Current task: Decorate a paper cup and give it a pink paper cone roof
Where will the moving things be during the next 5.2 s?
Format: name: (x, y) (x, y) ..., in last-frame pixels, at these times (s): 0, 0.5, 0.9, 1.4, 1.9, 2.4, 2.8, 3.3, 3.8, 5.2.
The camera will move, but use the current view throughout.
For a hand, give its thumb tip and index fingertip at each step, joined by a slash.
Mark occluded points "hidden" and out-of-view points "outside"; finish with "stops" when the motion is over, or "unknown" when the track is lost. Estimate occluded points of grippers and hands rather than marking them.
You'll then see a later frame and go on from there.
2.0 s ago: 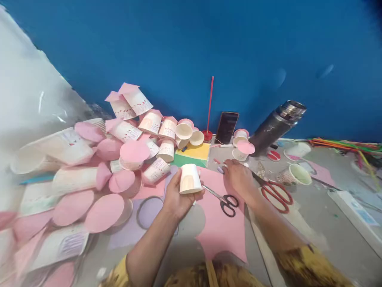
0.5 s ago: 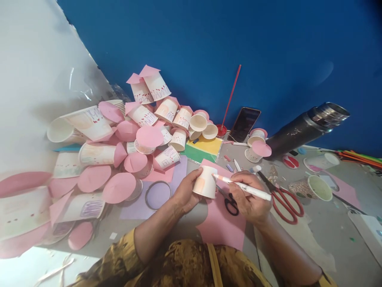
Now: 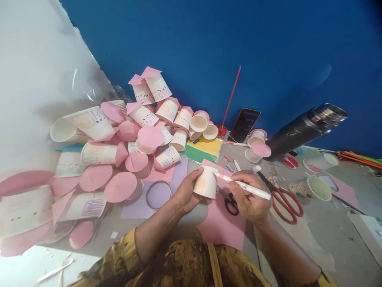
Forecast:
white marker with peach tip: (244, 187) (242, 187) (241, 190) (246, 186) (250, 186) (249, 188) (247, 192) (245, 197) (250, 197) (256, 194)
right hand: (232, 181)/(231, 182) (231, 182)/(229, 184) (228, 186)/(227, 188) (234, 181)/(232, 183) (236, 181)/(235, 184) (235, 184)/(234, 186) (233, 187)/(232, 191) (230, 190)/(228, 193) (234, 190)/(234, 194) (239, 188)/(240, 191)

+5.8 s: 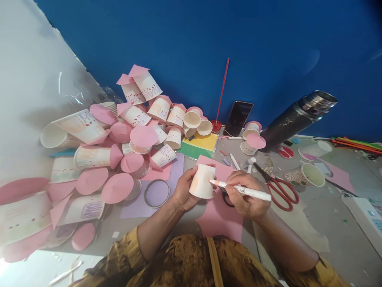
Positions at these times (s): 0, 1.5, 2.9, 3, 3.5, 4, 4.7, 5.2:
white paper cup with peach drawing: (203, 182) (231, 185) (211, 162) (211, 162) stops
white marker with peach tip: (241, 190) (254, 165) (248, 178) (249, 178) (246, 178) (247, 180) (251, 179) (253, 179)
left hand: (198, 166)/(213, 166) (212, 182)/(224, 180) (208, 171)/(212, 169) (208, 171)/(213, 170) (208, 171)/(213, 170) (207, 171)/(212, 172) (207, 173)/(215, 171) (205, 174)/(216, 169)
right hand: (228, 185)/(226, 189) (241, 168)/(243, 162) (235, 173)/(234, 174) (234, 174)/(235, 174) (233, 175)/(233, 177) (234, 177)/(233, 179) (238, 174)/(237, 177) (241, 174)/(240, 177)

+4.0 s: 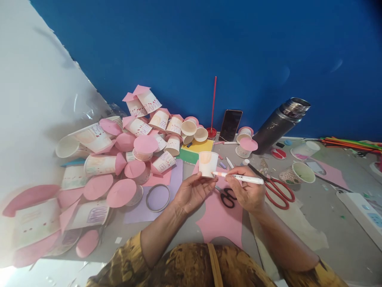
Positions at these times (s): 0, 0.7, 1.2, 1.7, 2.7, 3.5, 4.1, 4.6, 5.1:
white marker with peach tip: (239, 177) (242, 176) (244, 175) (245, 183) (247, 182) (245, 181) (246, 182) (242, 185) (251, 179)
right hand: (228, 175)/(227, 177) (231, 173)/(230, 175) (233, 172)/(232, 175) (231, 178)/(231, 181) (233, 178)/(233, 181) (233, 178)/(233, 181) (234, 178)/(234, 181) (229, 181)/(230, 185) (237, 176)/(235, 174)

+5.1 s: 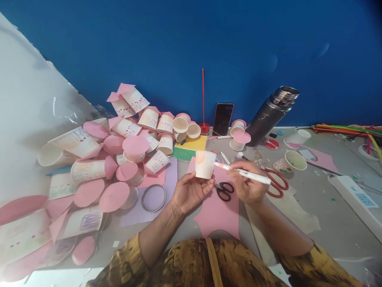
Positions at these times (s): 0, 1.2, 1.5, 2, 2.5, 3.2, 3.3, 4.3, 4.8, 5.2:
white paper cup with peach drawing: (205, 164) (199, 166) (193, 172) (197, 182) stops
white marker with peach tip: (243, 172) (226, 172) (231, 167) (233, 174) (232, 175) (230, 177) (231, 177) (233, 176) stops
left hand: (199, 173)/(206, 171) (187, 164)/(191, 160) (181, 158)/(195, 161) (189, 163)/(206, 170) (191, 164)/(204, 171) (193, 166)/(201, 171) (193, 165)/(202, 170) (192, 165)/(205, 173) stops
right hand: (229, 170)/(227, 169) (212, 170)/(217, 167) (221, 167)/(218, 166) (221, 174)/(220, 173) (220, 175)/(218, 175) (218, 176)/(216, 177) (219, 175)/(217, 176) (221, 175)/(220, 175) stops

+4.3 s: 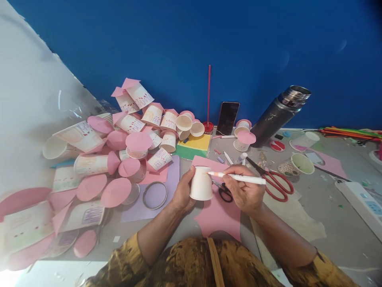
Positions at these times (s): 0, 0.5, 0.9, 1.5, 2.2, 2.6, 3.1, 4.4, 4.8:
right hand: (225, 175)/(223, 176) (226, 173)/(225, 175) (226, 175)/(224, 177) (221, 178)/(219, 181) (221, 179)/(219, 181) (220, 180)/(218, 183) (220, 179)/(218, 182) (221, 179)/(220, 181) (223, 178)/(221, 182)

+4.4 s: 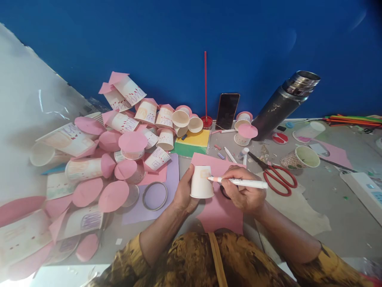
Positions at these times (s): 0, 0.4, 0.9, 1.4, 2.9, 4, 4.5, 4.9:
white paper cup with peach drawing: (202, 182) (202, 182) (201, 182) (197, 175) (207, 173) (173, 162) (172, 161) (191, 174)
white marker with peach tip: (238, 182) (241, 182) (241, 182) (231, 162) hidden (189, 188) (195, 188) (232, 156)
left hand: (194, 161)/(206, 170) (193, 162)/(208, 170) (192, 164)/(208, 169) (186, 160)/(207, 162) (208, 188)/(205, 156) (176, 176)/(160, 151) (176, 174)/(162, 149) (191, 191)/(187, 160)
right hand: (222, 179)/(221, 182) (224, 178)/(223, 182) (226, 178)/(225, 182) (227, 160)/(221, 156) (213, 183)/(209, 155) (194, 178)/(193, 179) (197, 179)/(196, 183) (222, 159)/(221, 161)

